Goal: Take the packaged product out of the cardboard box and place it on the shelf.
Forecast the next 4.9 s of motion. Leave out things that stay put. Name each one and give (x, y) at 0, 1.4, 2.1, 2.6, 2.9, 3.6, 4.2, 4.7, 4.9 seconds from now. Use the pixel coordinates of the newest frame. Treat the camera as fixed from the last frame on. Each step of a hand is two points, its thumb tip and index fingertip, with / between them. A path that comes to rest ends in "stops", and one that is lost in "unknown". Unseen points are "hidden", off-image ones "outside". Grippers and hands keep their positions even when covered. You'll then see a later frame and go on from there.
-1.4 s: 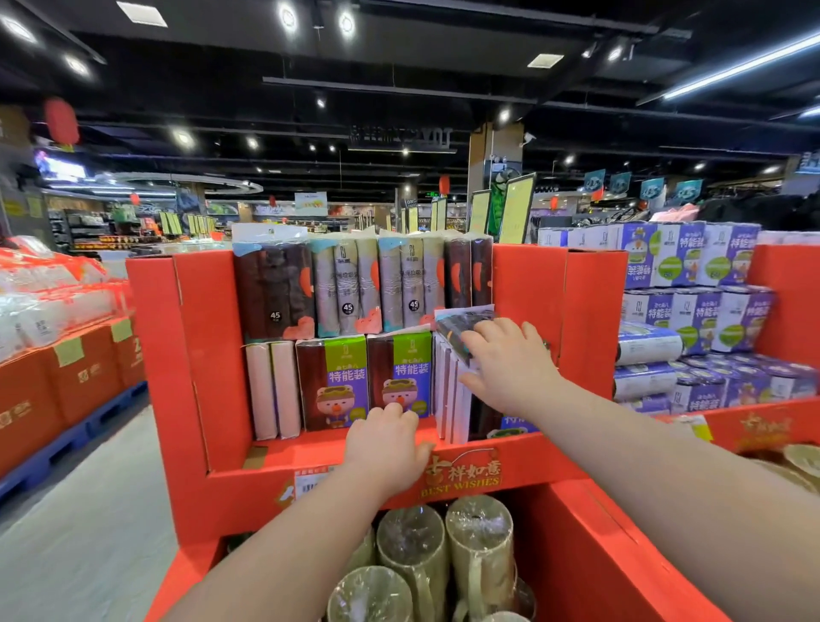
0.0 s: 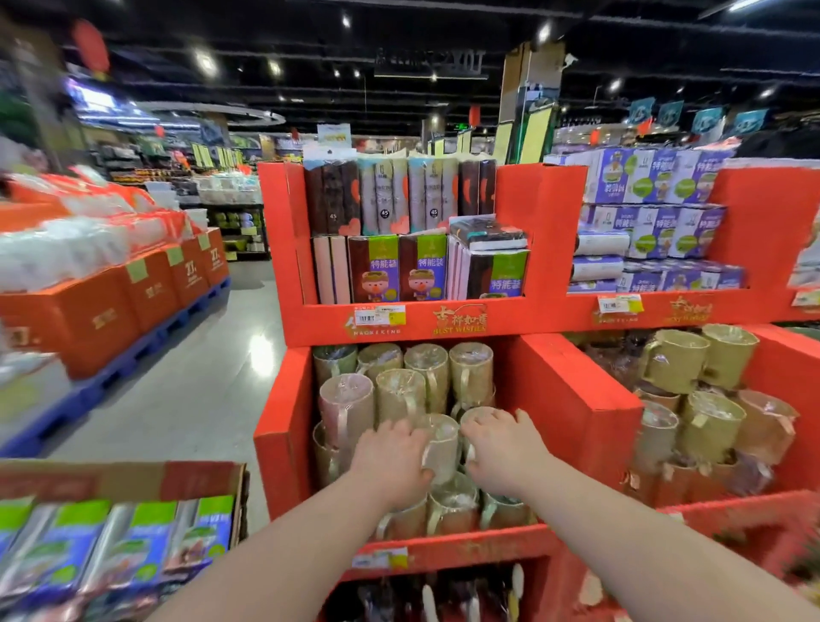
green and blue garbage bag pack: (59, 549) (59, 549) (59, 549) (59, 549) (59, 549) (56, 561) (26, 562) (5, 580) outside
green and blue garbage bag pack: (133, 545) (133, 545) (133, 545) (133, 545) (133, 545) (129, 549) (107, 561) (98, 571) (90, 573)
left hand: (431, 464)/(421, 434) outside outside outside/(7, 563) (36, 566)/(31, 545) (52, 549)/(28, 557) (19, 556)/(10, 547) (1, 572)/outside outside
right hand: (471, 456)/(466, 429) outside outside/(54, 606) (118, 568)/(138, 556) (128, 570)/(143, 556) (109, 583)/(148, 542) (95, 582)/(124, 560) (96, 576)/(123, 568) (88, 576)/(115, 563)

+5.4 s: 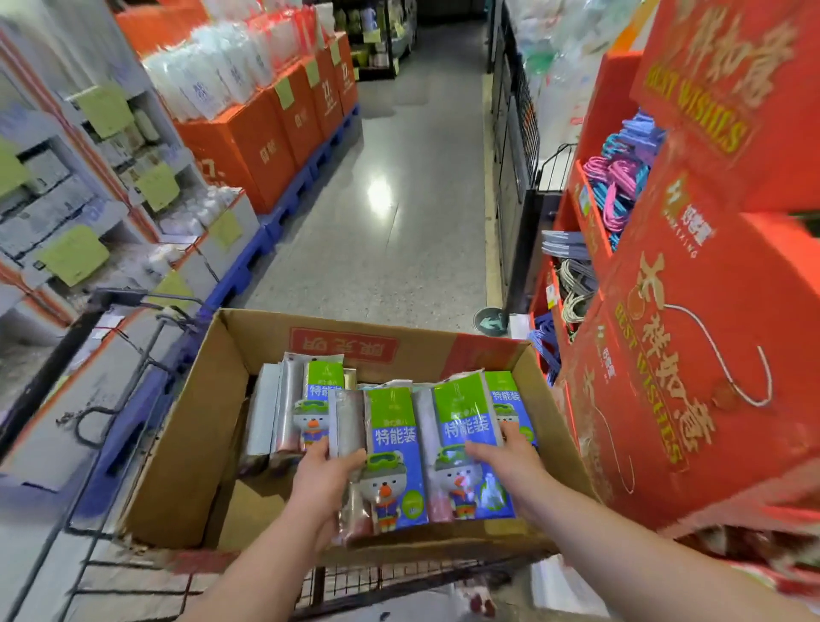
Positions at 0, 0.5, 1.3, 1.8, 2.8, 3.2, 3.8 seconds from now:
green and blue garbage bag pack: (379, 462) (465, 507) outside outside outside outside outside
green and blue garbage bag pack: (464, 449) (597, 526) outside outside outside outside outside
left hand: (368, 456)/(358, 439) (442, 506)/(445, 482) outside outside outside outside outside
right hand: (463, 447)/(473, 433) (595, 521)/(619, 511) outside outside outside outside outside

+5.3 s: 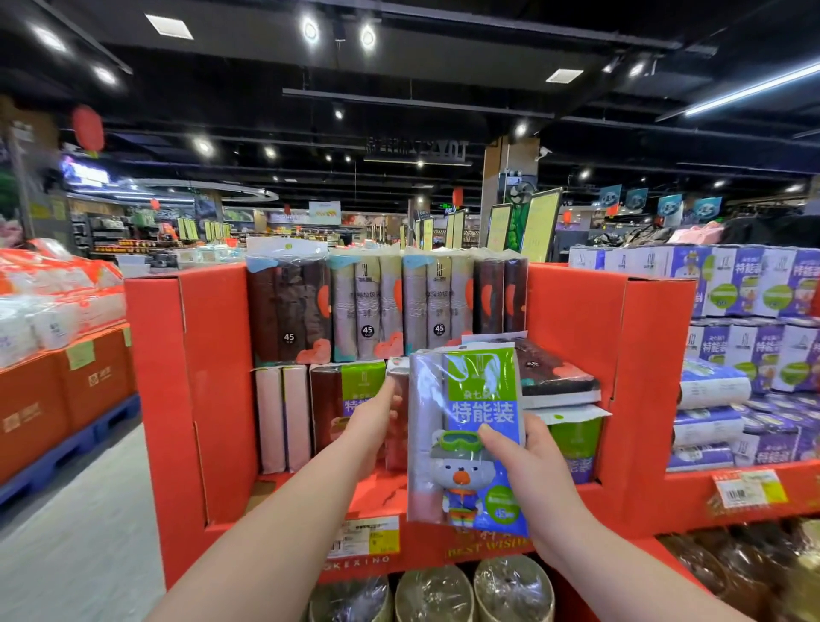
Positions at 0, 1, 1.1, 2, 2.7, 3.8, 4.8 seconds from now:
green and blue garbage bag pack: (398, 413) (422, 368) (422, 368) (422, 368) (422, 368) hidden hidden
green and blue garbage bag pack: (466, 437) (425, 434) (433, 439) (443, 435) (443, 435) hidden hidden
left hand: (396, 378)/(409, 409) (427, 432)/(409, 421) (442, 429)/(417, 427) (411, 482)/(378, 438) outside unknown
right hand: (470, 429)/(479, 419) (432, 466)/(439, 422) (437, 470)/(449, 423) (440, 520)/(426, 479) outside unknown

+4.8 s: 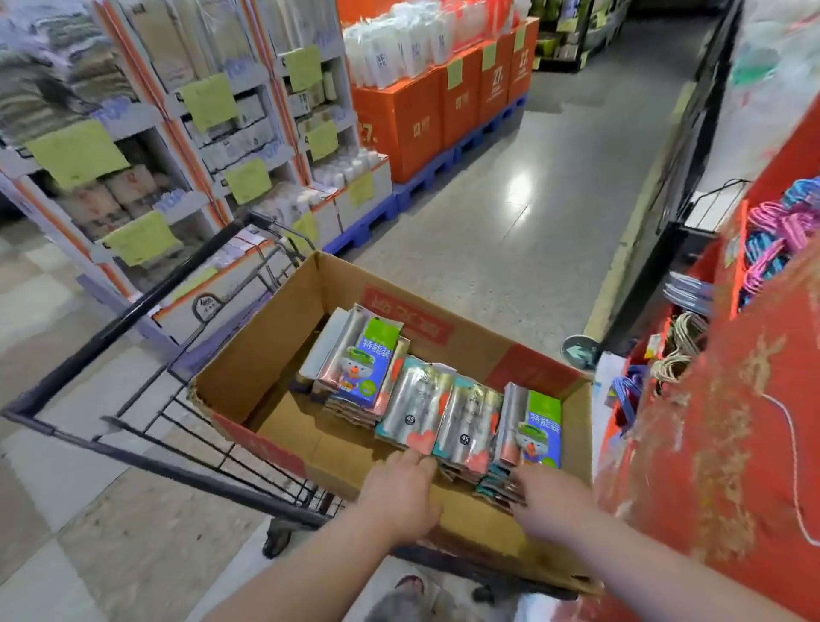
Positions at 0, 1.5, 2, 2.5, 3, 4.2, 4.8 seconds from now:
green and blue garbage bag pack: (530, 430) (520, 435) (510, 434) (477, 430) (465, 436) (530, 488) outside
green and blue garbage bag pack: (361, 355) (361, 355) (361, 355) (362, 355) (365, 362) (457, 434) outside
left hand: (438, 500)/(430, 462) (426, 450)/(429, 433) (412, 410)/(411, 398) (369, 357)/(360, 336) (366, 348)/(344, 345) (467, 414)/(457, 406) outside
right hand: (511, 500)/(509, 479) (512, 455)/(538, 461) (498, 446)/(517, 457) (471, 441)/(484, 442) (455, 448)/(472, 449) (524, 499)/(540, 507) outside

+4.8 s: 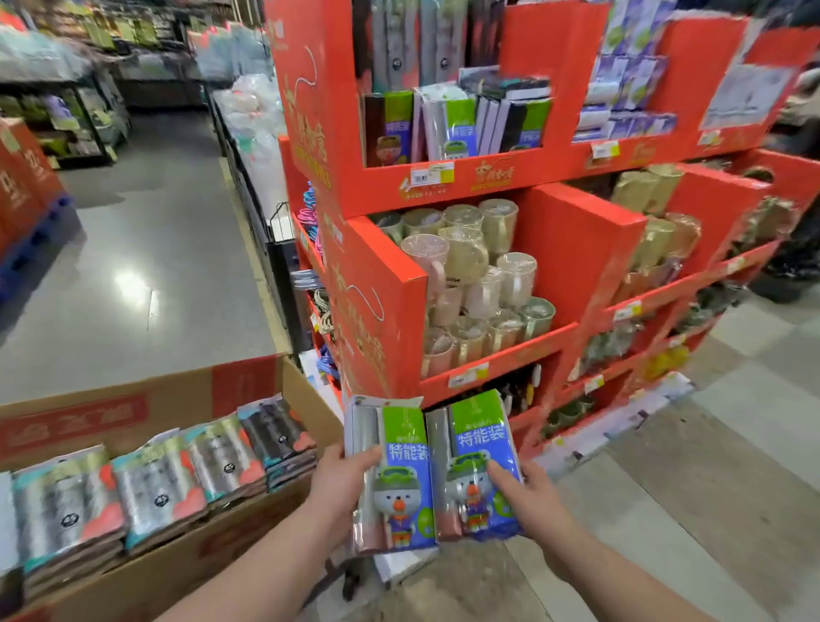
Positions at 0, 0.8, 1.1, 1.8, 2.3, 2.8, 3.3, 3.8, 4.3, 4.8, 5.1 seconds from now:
green and blue garbage bag pack: (474, 466) (727, 417) (749, 336) (620, 211) (585, 145) (587, 117) (577, 110) (558, 113) (502, 100) (483, 94) (484, 104)
green and blue garbage bag pack: (391, 476) (593, 408) (629, 340) (541, 230) (508, 172) (476, 123) (455, 120) (453, 142) hidden hidden hidden
left hand: (389, 447)/(373, 443) (580, 381)/(581, 377) (621, 317)/(618, 313) (534, 210)/(528, 209) (499, 157)/(503, 152) (468, 105)/(462, 102) (453, 100)/(441, 94) (454, 141)/(425, 130) (468, 93)/(469, 104) (465, 102)/(442, 81) (463, 113)/(446, 85)
right hand: (480, 462)/(484, 474) (732, 414)/(719, 422) (760, 338)/(746, 344) (625, 216)/(615, 226) (580, 157)/(573, 159) (594, 121)/(554, 140) (593, 120)/(558, 133) (563, 121)/(548, 134) (503, 112)/(504, 114) (480, 82)/(490, 18) (478, 102)/(465, 53)

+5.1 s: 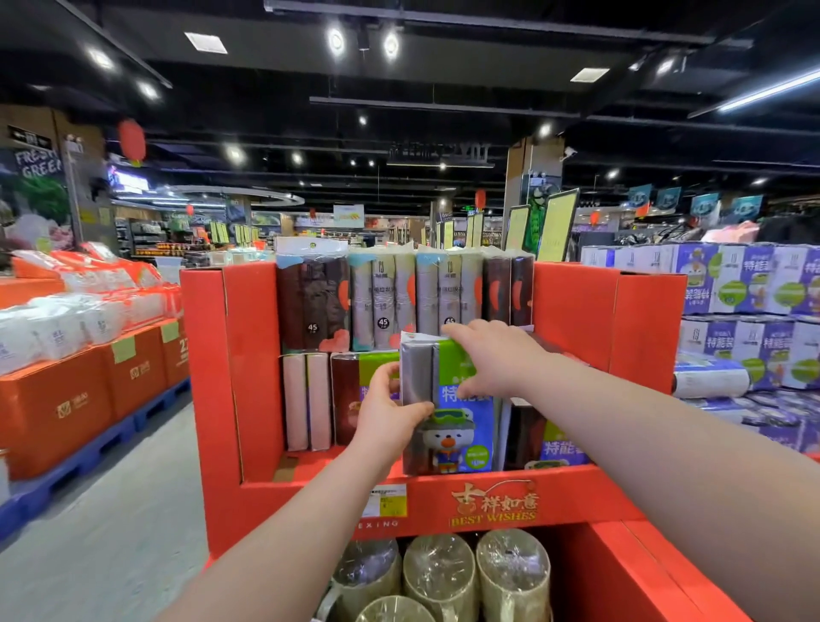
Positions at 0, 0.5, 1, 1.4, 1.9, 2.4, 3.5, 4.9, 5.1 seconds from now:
green and blue garbage bag pack: (450, 405) (447, 414) (445, 423) (450, 432) (450, 434) (459, 431) (452, 418) (452, 418) hidden
left hand: (431, 404)/(411, 363) (438, 427)/(415, 394) (436, 439)/(410, 405) (435, 417)/(428, 400) (435, 419)/(420, 404) (435, 453)/(408, 408) outside/(426, 569) unknown
right hand: (453, 392)/(443, 325) (456, 405)/(449, 353) (452, 416)/(447, 364) (457, 416)/(456, 377) (455, 420)/(457, 376) (469, 448)/(466, 398) outside/(515, 577) unknown

